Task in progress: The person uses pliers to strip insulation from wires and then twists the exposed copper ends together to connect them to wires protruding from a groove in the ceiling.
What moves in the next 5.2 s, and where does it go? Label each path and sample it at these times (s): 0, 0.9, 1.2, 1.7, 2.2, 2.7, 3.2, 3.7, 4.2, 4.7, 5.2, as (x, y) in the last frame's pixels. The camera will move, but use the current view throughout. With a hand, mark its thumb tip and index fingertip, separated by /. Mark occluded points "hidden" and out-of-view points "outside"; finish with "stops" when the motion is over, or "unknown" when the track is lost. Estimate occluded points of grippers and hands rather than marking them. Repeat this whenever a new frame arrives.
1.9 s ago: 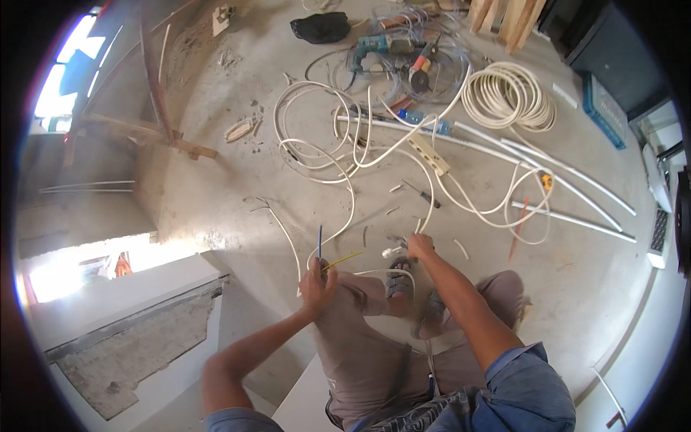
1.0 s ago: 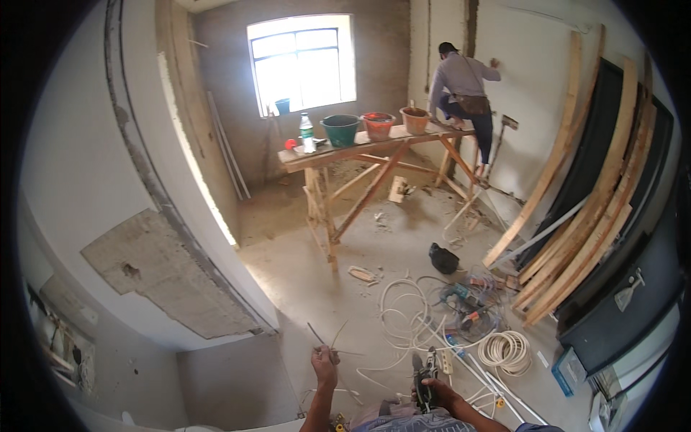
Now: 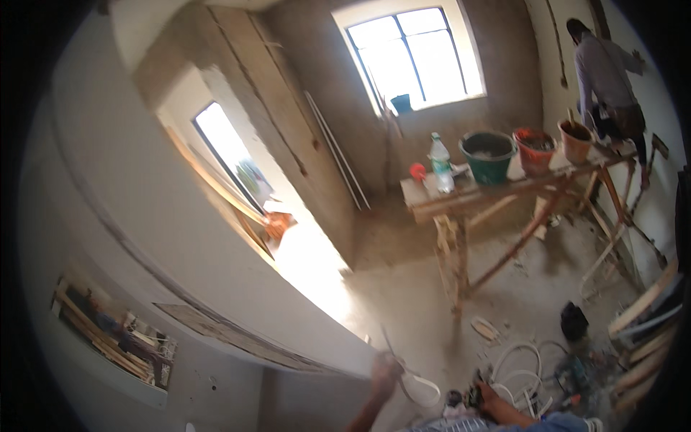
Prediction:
short white cable with splayed colored wires: (397, 374) (343, 213) (341, 202) (351, 207) (347, 170) (340, 144) (345, 147) (336, 151) (324, 160) (325, 148) (320, 132)
dark-handled combination pliers: (472, 396) (421, 214) (414, 194) (420, 193) (412, 186) stops
black and silver wire stripper: (479, 389) (418, 209) (412, 190) (421, 189) (416, 182) stops
long white cable with frayed wire ends: (272, 43) (272, 43) (272, 43) (272, 43) (272, 43) (272, 43) (264, 40) (236, 52) (240, 58) (250, 61) hidden
left hand: (393, 360)/(394, 354) (333, 198)/(339, 198) (333, 189)/(338, 190) (348, 197)/(353, 199) (342, 161)/(347, 162) (290, 107)/(292, 109) (262, 42)/(261, 45) (236, 55)/(234, 58) (240, 59)/(238, 62) (251, 63)/(247, 66) (260, 61)/(254, 63)
right hand: (475, 384)/(467, 387) (420, 224)/(429, 213) (420, 205)/(424, 189) (420, 198)/(430, 190) (349, 176)/(352, 174) (338, 145)/(340, 150) (344, 146)/(344, 152) (336, 152)/(336, 156) (327, 160)/(327, 165) (327, 146)/(329, 151) (321, 131)/(321, 134)

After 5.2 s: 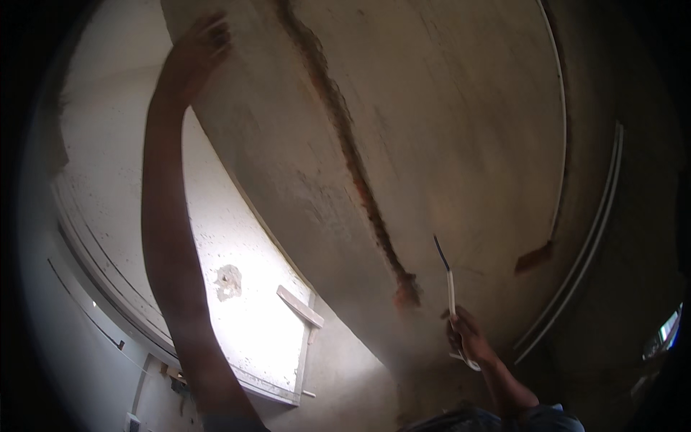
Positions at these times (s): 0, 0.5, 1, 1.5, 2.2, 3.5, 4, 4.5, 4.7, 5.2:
short white cable with splayed colored wires: (452, 313) (382, 352) (376, 358) (372, 362) (386, 388) (370, 421) (406, 426) outside outside outside
left hand: (208, 21)/(226, 16) (361, 322)/(384, 322) (384, 364)/(389, 369) (387, 373)/(387, 369) (381, 376)/(387, 370) (364, 414)/(369, 408) (400, 417)/(404, 415) outside outside outside
right hand: (454, 317)/(445, 321) (382, 365)/(383, 367) (413, 341)/(399, 340) (392, 351)/(387, 358) (409, 364)/(401, 354) unknown

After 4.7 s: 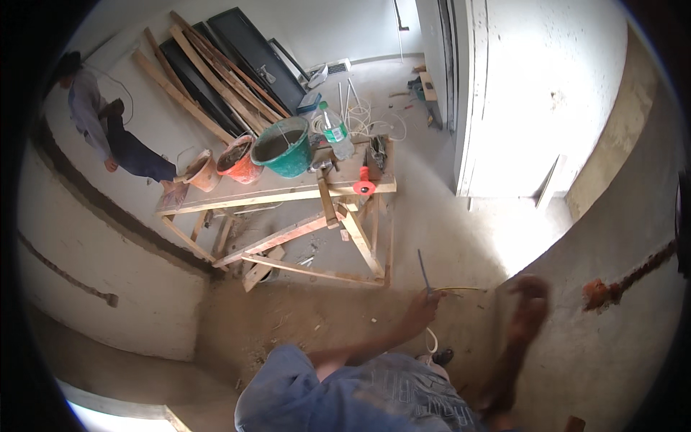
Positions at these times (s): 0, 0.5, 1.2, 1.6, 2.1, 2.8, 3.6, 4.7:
short white cable with splayed colored wires: (430, 302) (386, 346) (387, 332) (388, 324) (357, 308) (369, 312) (346, 311) (346, 332)
left hand: (436, 292)/(439, 298) (394, 325)/(406, 316) (392, 310)/(398, 319) (390, 310)/(397, 317) (362, 297)/(368, 306) (376, 296)/(381, 310) (350, 297)/(365, 299) (352, 314)/(355, 326)
right hand: (526, 292)/(522, 284) (397, 323)/(397, 317) (405, 326)/(403, 320) (398, 330)/(396, 321) (355, 301)/(349, 300) (370, 299)/(366, 299) (366, 301)/(371, 285) (369, 309)/(365, 302)

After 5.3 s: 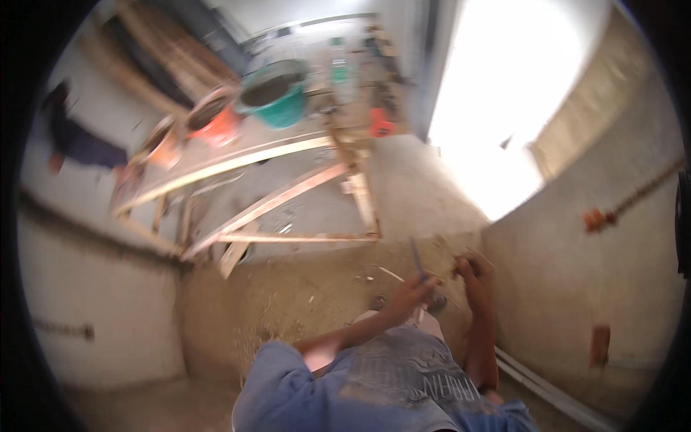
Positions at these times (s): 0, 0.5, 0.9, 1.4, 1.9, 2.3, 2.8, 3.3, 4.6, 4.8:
short white cable with splayed colored wires: (423, 292) (433, 285) (411, 287) hidden hidden hidden (431, 270) hidden (446, 278) (445, 287)
left hand: (433, 280)/(437, 283) (434, 278)/(438, 281) (417, 269)/(417, 276) (438, 266)/(436, 267) (437, 254)/(440, 257) (447, 272)/(452, 269) (441, 268)/(442, 272) (431, 273)/(434, 270) (450, 264)/(451, 270) (448, 276)/(447, 279)
right hand: (459, 261)/(454, 261) (440, 273)/(440, 272) (433, 267)/(432, 264) (447, 267)/(440, 262) (458, 255)/(456, 250) (465, 269)/(467, 268) (463, 263)/(461, 263) (450, 275)/(455, 268) (485, 271)/(486, 263) (486, 273)/(485, 262)

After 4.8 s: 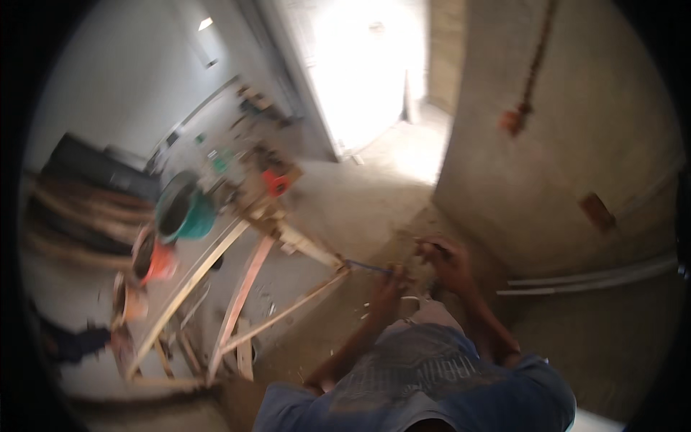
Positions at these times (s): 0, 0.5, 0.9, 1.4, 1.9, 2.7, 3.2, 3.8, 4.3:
short white cable with splayed colored wires: (399, 283) (385, 291) (374, 288) (363, 285) (330, 259) (322, 250) (318, 251) (317, 236) (320, 242)
chisel with red hand guard: (274, 181) (274, 181) (274, 181) (274, 181) (274, 181) (265, 186) (252, 188) (261, 180) (261, 180)
left hand: (399, 271)/(402, 273) (383, 276)/(390, 279) (368, 271)/(375, 273) (366, 272)/(372, 269) (336, 257)/(340, 258) (317, 242)/(328, 248) (308, 246)/(319, 248) (307, 236)/(322, 239) (309, 239)/(322, 239)
right hand: (423, 249)/(417, 241) (401, 253)/(400, 252) (387, 274)/(393, 274) (369, 251)/(367, 252) (305, 211)/(306, 213) (269, 185)/(265, 183) (256, 176)/(253, 172) (263, 169)/(261, 152) (264, 169)/(265, 150)

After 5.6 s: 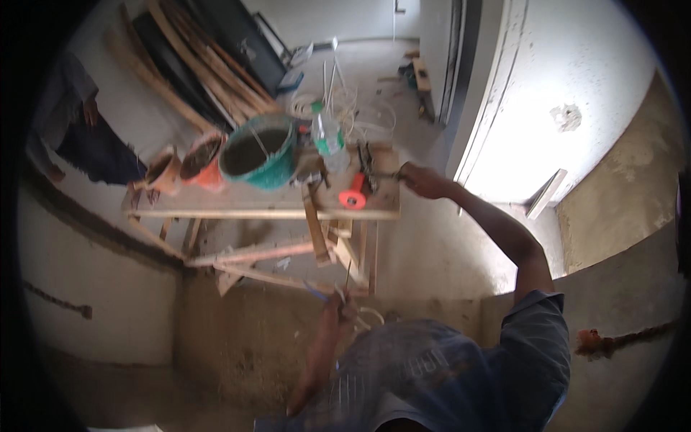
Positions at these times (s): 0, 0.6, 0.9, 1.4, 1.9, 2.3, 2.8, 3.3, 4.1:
short white cable with splayed colored wires: (345, 307) (368, 301) (380, 307) (359, 351) (356, 388) (361, 399) (375, 400) (388, 375) (399, 342)
dark-handled combination pliers: (397, 176) (439, 298) (426, 309) (409, 368) (384, 405) (391, 415) (402, 416) (412, 383) (415, 355)
left hand: (338, 291)/(346, 298) (372, 282)/(379, 283) (390, 292)/(397, 293) (375, 339)/(382, 342) (372, 385)/(379, 383) (381, 399)/(386, 397) (390, 406)/(394, 401) (410, 388)/(406, 371) (418, 352)/(403, 342)
right hand: (405, 183)/(403, 178) (432, 307)/(432, 305) (427, 320)/(421, 314) (403, 380)/(409, 367) (382, 418)/(394, 405) (390, 428)/(398, 421) (399, 425)/(408, 423) (415, 389)/(423, 393) (412, 356)/(419, 362)

